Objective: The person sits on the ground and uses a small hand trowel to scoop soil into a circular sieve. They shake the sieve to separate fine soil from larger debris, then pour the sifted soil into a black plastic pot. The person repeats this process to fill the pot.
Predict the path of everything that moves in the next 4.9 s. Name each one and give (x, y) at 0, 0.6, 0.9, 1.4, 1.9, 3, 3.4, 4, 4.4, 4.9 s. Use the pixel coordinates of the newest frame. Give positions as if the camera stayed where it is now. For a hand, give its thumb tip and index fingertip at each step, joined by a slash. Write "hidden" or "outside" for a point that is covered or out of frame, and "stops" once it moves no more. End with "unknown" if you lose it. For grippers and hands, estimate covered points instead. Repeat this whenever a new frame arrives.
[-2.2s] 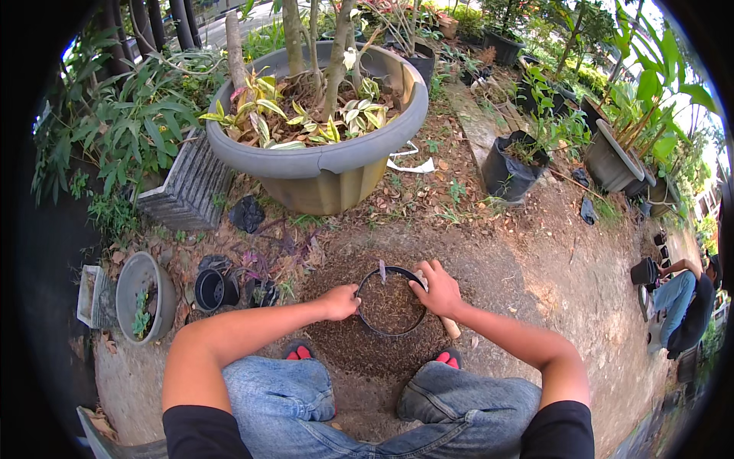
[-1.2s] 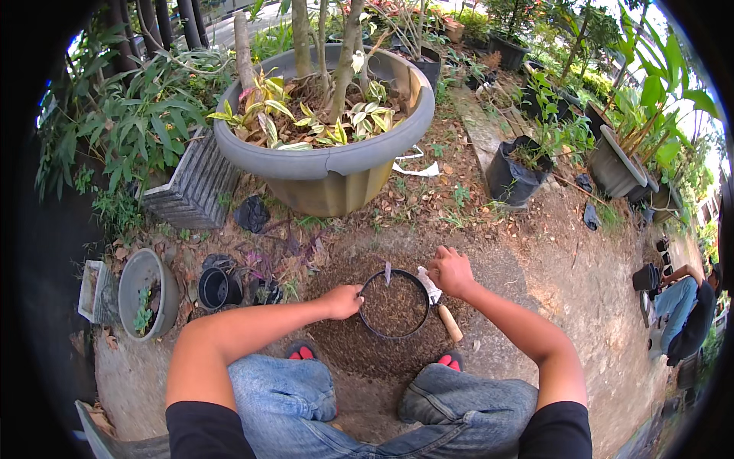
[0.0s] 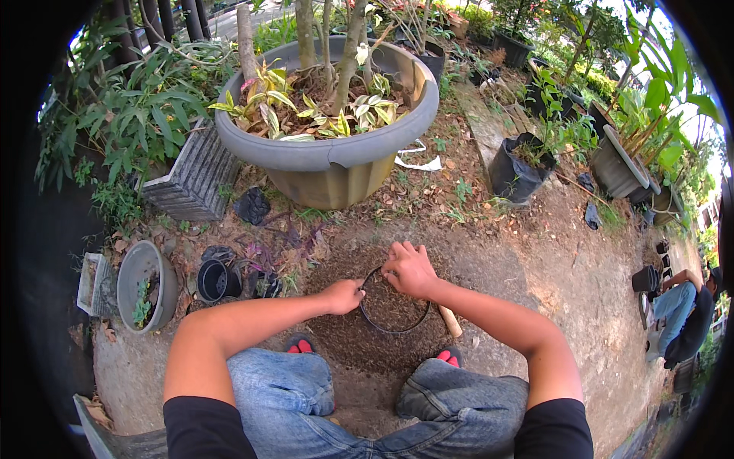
black pot with soil and purple cutting: (395, 299) (395, 300) (392, 299) (393, 299) (394, 299) (415, 278) (413, 275) (389, 284) (375, 285) (375, 285)
hand trowel with wooden handle: (446, 313) (446, 313) (446, 313) (446, 313) (446, 313) (446, 313) (446, 313) (443, 297) (451, 274) (436, 281)
left hand: (366, 293)/(368, 288) (366, 295)/(366, 289) (365, 293)/(367, 288) (365, 295)/(367, 289) (365, 295)/(367, 289) (381, 277)/(375, 270) (379, 280)/(375, 276) (355, 282)/(360, 272) (343, 280)/(350, 276) (344, 281)/(347, 274)
right hand: (391, 279)/(389, 275) (391, 281)/(390, 278) (386, 285)/(383, 280) (386, 284)/(384, 280) (398, 277)/(400, 271) (443, 275)/(434, 283) (441, 272)/(434, 274) (448, 314)/(459, 308) (456, 300)/(462, 285) (433, 296)/(444, 286)

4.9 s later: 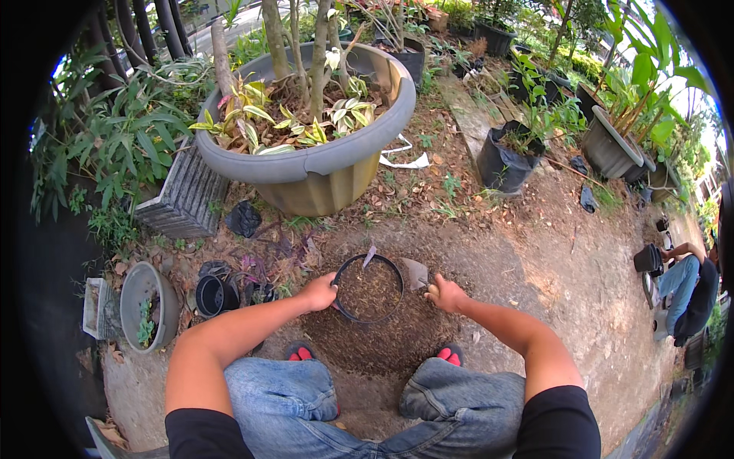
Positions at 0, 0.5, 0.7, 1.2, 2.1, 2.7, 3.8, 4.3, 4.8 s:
black pot with soil and purple cutting: (368, 288) (371, 288) (370, 288) (372, 289) (373, 289) (371, 289) (375, 289) (394, 271) (403, 272)
hand trowel with wooden handle: (422, 281) (430, 294) (431, 293) (437, 289) (431, 292) (434, 258) (435, 296) (442, 314) (442, 314)
left hand: (337, 287)/(340, 279) (339, 286)/(343, 283) (338, 287)/(343, 282) (338, 288)/(343, 284) (340, 287)/(344, 283) (340, 288)/(344, 284) (344, 291)/(348, 286) (364, 290)/(364, 291) (349, 315)/(348, 309)
right hand: (428, 294)/(439, 283) (439, 302)/(446, 306) (439, 301)/(447, 305) (445, 297)/(453, 304) (440, 299)/(447, 306) (447, 270)/(454, 274) (435, 296)/(445, 290) (426, 264)/(422, 281) (434, 264)/(434, 284)

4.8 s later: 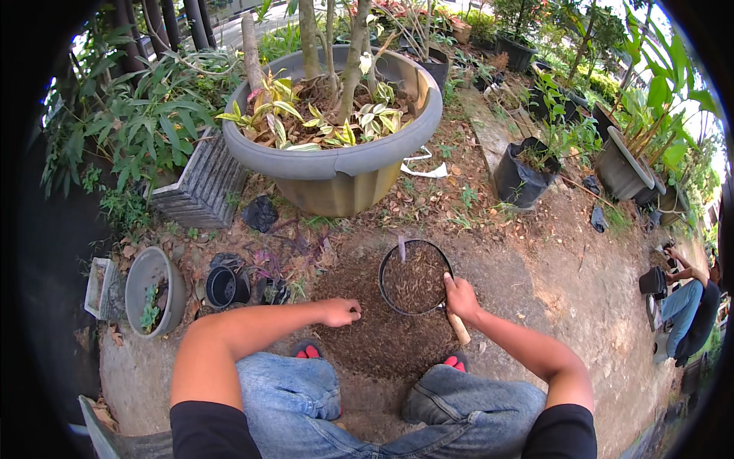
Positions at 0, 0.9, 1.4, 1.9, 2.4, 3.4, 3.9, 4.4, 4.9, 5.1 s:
black pot with soil and purple cutting: (416, 278) (409, 285) (398, 296) (399, 296) (400, 297) (403, 292) (362, 304) (315, 312) (291, 312) (294, 314)
left hand: (359, 317)/(357, 311) (361, 322)/(359, 313) (372, 306)/(369, 295) (373, 307)/(369, 296) (373, 307)/(370, 298) (370, 291)/(373, 278) (326, 308)/(328, 295) (290, 332)/(287, 321) (258, 355)/(267, 354) (256, 356)/(255, 356)
right hand: (447, 272)/(446, 291) (435, 293)/(435, 307) (424, 303)/(436, 287) (423, 300)/(426, 297) (428, 283)/(431, 280) (434, 276)/(429, 290) (390, 286)/(404, 297) (344, 293)/(359, 303) (316, 302)/(326, 318) (319, 305)/(330, 319)

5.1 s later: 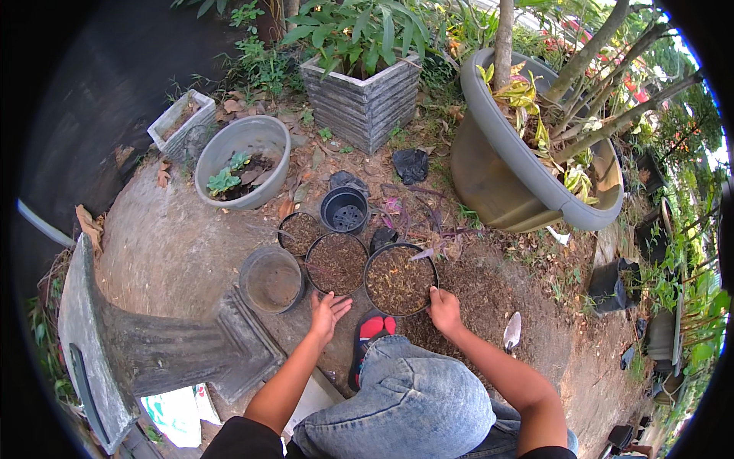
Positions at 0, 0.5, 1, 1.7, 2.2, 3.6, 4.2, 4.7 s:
black pot with soil and purple cutting: (400, 279) (391, 296) (383, 289) (384, 251) (374, 230) (340, 264) (339, 246) (327, 246)
medium black pot of soil: (337, 264) (337, 260) (332, 254) (332, 254) (332, 254) (298, 218) (299, 215) (302, 214)
small black pot of soil: (299, 234) (299, 234) (299, 234) (297, 230) (257, 237) stops
left hand: (331, 292)/(323, 289) (330, 287)/(314, 282) (337, 290)/(334, 285) (276, 237)/(274, 228) (241, 249)/(242, 250) (275, 205)/(279, 196) (279, 206)/(280, 198) (290, 205)/(281, 196)
right hand: (432, 287)/(430, 304) (424, 301)/(425, 317) (414, 299)/(414, 314) (431, 267)/(424, 283) (424, 249)/(418, 265) (374, 279)/(372, 293) (371, 263)/(369, 277) (357, 230)/(366, 228)

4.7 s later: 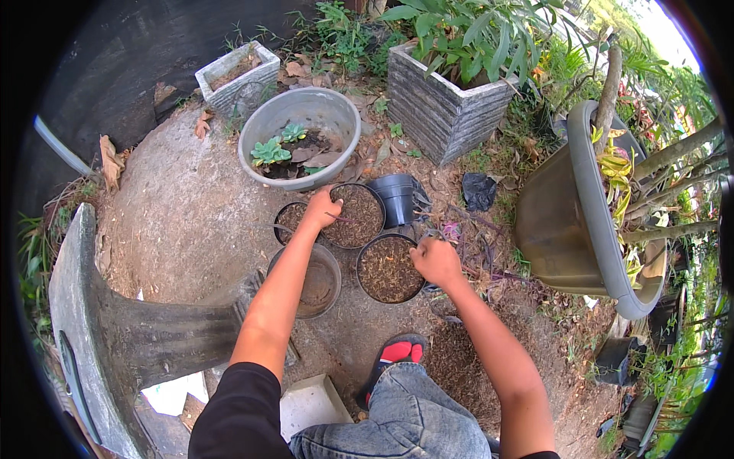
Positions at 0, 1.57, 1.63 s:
left hand: (341, 201)/(332, 187) (281, 285)/(280, 264) (282, 285)/(281, 263)
right hand: (413, 252)/(420, 251) (402, 250)/(404, 237) (384, 268)/(387, 253)

